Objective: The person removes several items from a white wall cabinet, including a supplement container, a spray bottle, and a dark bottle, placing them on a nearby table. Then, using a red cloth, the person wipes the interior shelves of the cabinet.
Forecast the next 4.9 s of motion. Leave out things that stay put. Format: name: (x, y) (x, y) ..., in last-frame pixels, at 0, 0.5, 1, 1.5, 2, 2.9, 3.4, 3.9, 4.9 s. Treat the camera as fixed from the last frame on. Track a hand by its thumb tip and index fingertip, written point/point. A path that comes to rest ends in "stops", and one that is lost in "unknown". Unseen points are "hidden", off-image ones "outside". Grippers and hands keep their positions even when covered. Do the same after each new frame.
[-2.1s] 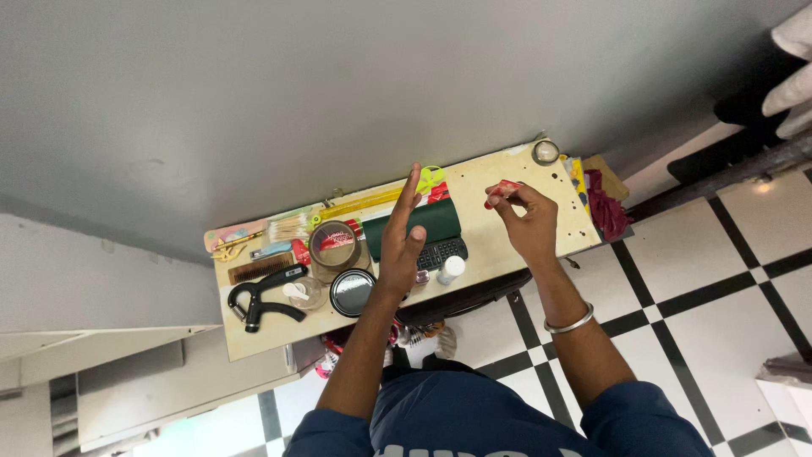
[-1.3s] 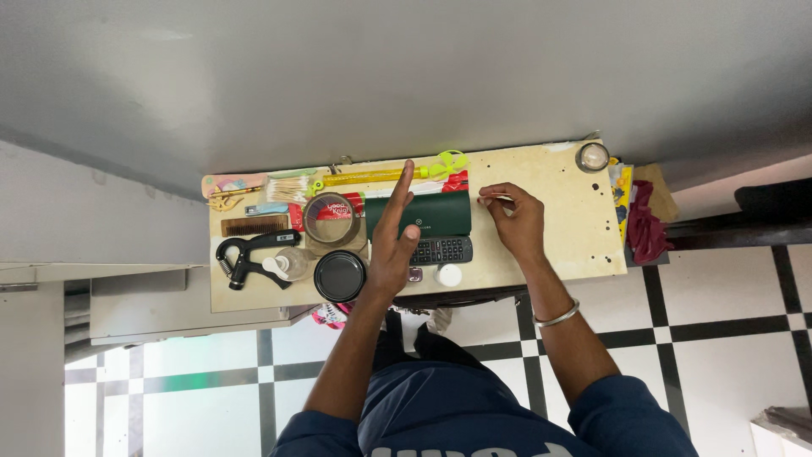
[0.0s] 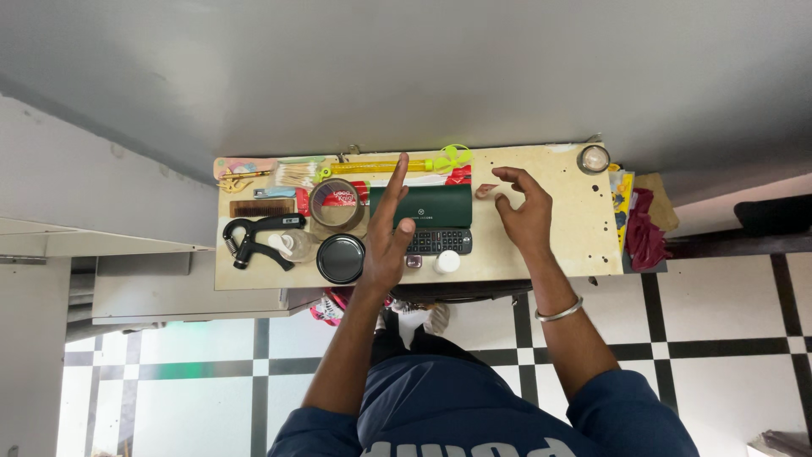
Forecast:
left hand: (404, 220)/(398, 158) (369, 242)/(367, 169) (282, 283)/(286, 192) (153, 330)/(161, 236) (97, 359)/(93, 263) (122, 437)/(78, 354) outside/(53, 433) outside outside
right hand: (499, 195)/(498, 171) (489, 186)/(498, 151) (447, 233)/(452, 159) (334, 266)/(344, 185) (271, 271)/(268, 197) (254, 291)/(226, 220) (216, 352)/(179, 274) (76, 435)/(35, 337) outside

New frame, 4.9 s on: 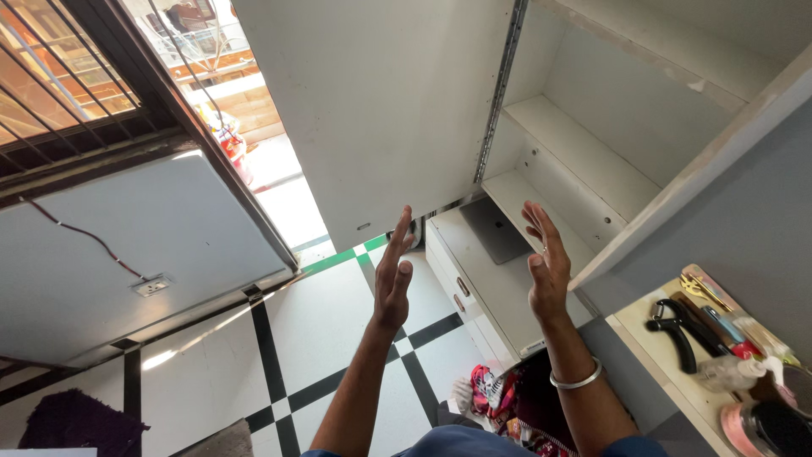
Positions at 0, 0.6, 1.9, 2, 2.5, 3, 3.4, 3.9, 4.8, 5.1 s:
left hand: (405, 267)/(405, 216) (423, 171)/(418, 134) (390, 53)/(402, 31) (381, 49)/(395, 27) (361, 41)/(377, 20) (369, 34)/(388, 16) (390, 11)/outside outside outside outside
right hand: (535, 254)/(536, 206) (535, 160)/(539, 124) (489, 69)/(504, 44) (479, 65)/(495, 42) (453, 59)/(470, 38) (455, 52)/(476, 32) (474, 36)/(498, 15) (515, 10)/outside outside outside

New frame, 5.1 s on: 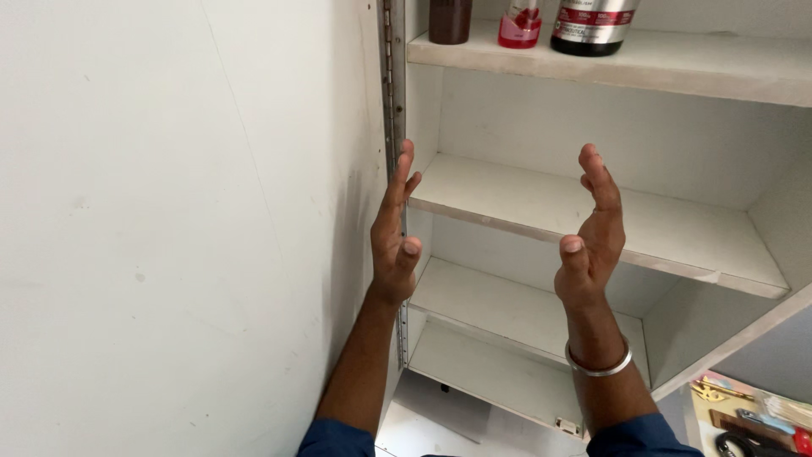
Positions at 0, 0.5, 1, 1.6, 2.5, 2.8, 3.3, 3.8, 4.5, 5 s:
silver and red supplement container: (594, 23) (594, 23) (594, 23) (594, 23) (594, 23) (594, 23) outside outside outside (755, 21)
left hand: (412, 244)/(404, 155) (452, 202)/(447, 108) (484, 148)/(472, 53) (534, 94)/outside (563, 73)/outside (566, 73)/outside (568, 70)/outside (561, 81)/outside (548, 97)/outside (544, 127)/(531, 32)
right hand: (571, 235)/(591, 164) (601, 189)/(636, 127) (647, 129)/(691, 55) (680, 60)/outside (657, 18)/outside (642, 14)/outside (629, 25)/outside (649, 22)/outside (664, 47)/outside (661, 97)/(780, 14)

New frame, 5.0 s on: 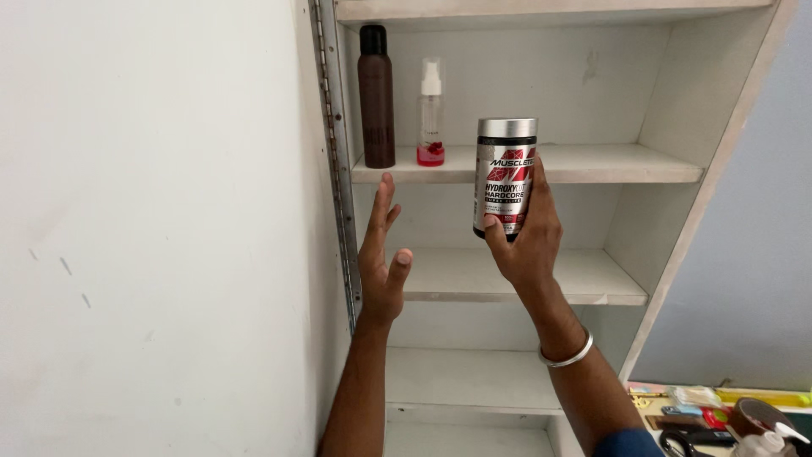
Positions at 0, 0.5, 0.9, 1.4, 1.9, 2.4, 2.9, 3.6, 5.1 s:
silver and red supplement container: (505, 179) (541, 252) (611, 290) (751, 329) outside outside outside outside outside
left hand: (406, 255)/(381, 183) (437, 307)/(417, 237) (484, 332)/(460, 260) (586, 372)/(548, 292) (706, 430)/(643, 338) outside/(711, 402) outside/(773, 422) outside outside
right hand: (492, 213)/(539, 157) (517, 277)/(566, 229) (560, 311)/(612, 263) (655, 354)/(717, 301) (770, 420)/outside outside outside outside outside

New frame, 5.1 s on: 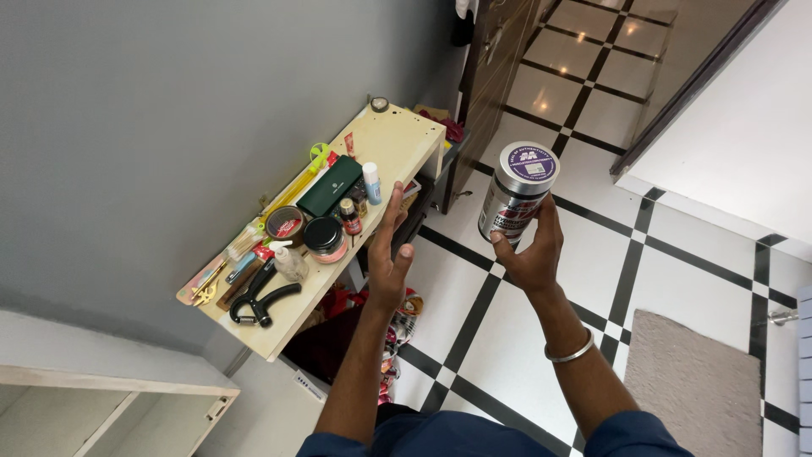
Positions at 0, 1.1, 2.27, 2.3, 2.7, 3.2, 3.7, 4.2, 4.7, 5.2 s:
silver and red supplement container: (516, 194) (453, 82) (398, 27) (395, 27) (359, 43) (344, 84) (346, 96) (338, 98) (329, 105) (322, 114)
left hand: (408, 246)/(396, 189) (365, 116)/(363, 83) (343, 68)/(319, 59) (341, 69)/(316, 60) (320, 87)/(288, 88) (308, 116)/(275, 121) (304, 119)/(272, 126) (297, 121)/(267, 130) (296, 116)/(267, 125) (293, 115)/(266, 127)
right hand: (497, 232)/(533, 186) (445, 134)/(477, 92) (397, 79)/(406, 40) (394, 79)/(403, 40) (368, 93)/(361, 56) (358, 124)/(348, 93) (359, 132)/(349, 105) (352, 134)/(343, 106) (342, 138)/(332, 111) (336, 148)/(326, 122)

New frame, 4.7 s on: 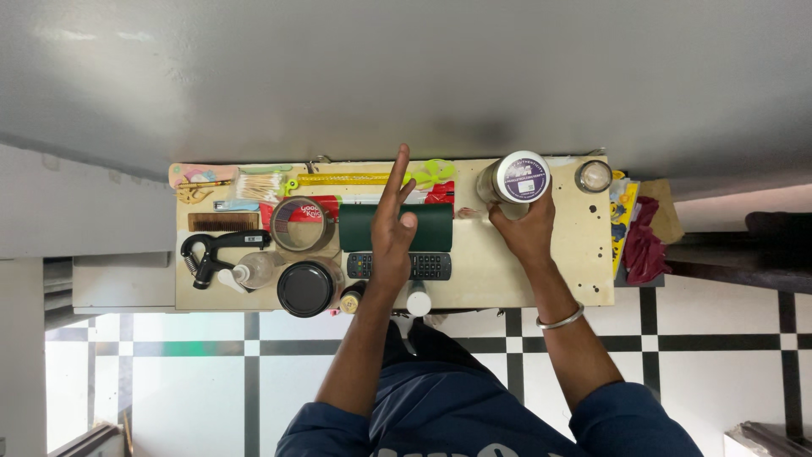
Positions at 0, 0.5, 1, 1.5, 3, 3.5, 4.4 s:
silver and red supplement container: (513, 182) (496, 176) (494, 170) (487, 173) stops
left hand: (407, 212)/(400, 151) (406, 209)/(400, 150) (406, 212)/(400, 152) (403, 221)/(397, 154) (183, 389)/(183, 279) (51, 456)/(45, 351) outside
right hand: (491, 205)/(525, 170) (475, 202)/(506, 168) (485, 203)/(512, 159) (513, 202)/(541, 155) (397, 308)/(401, 239) (264, 339)/(263, 263) (119, 344)/(96, 278)

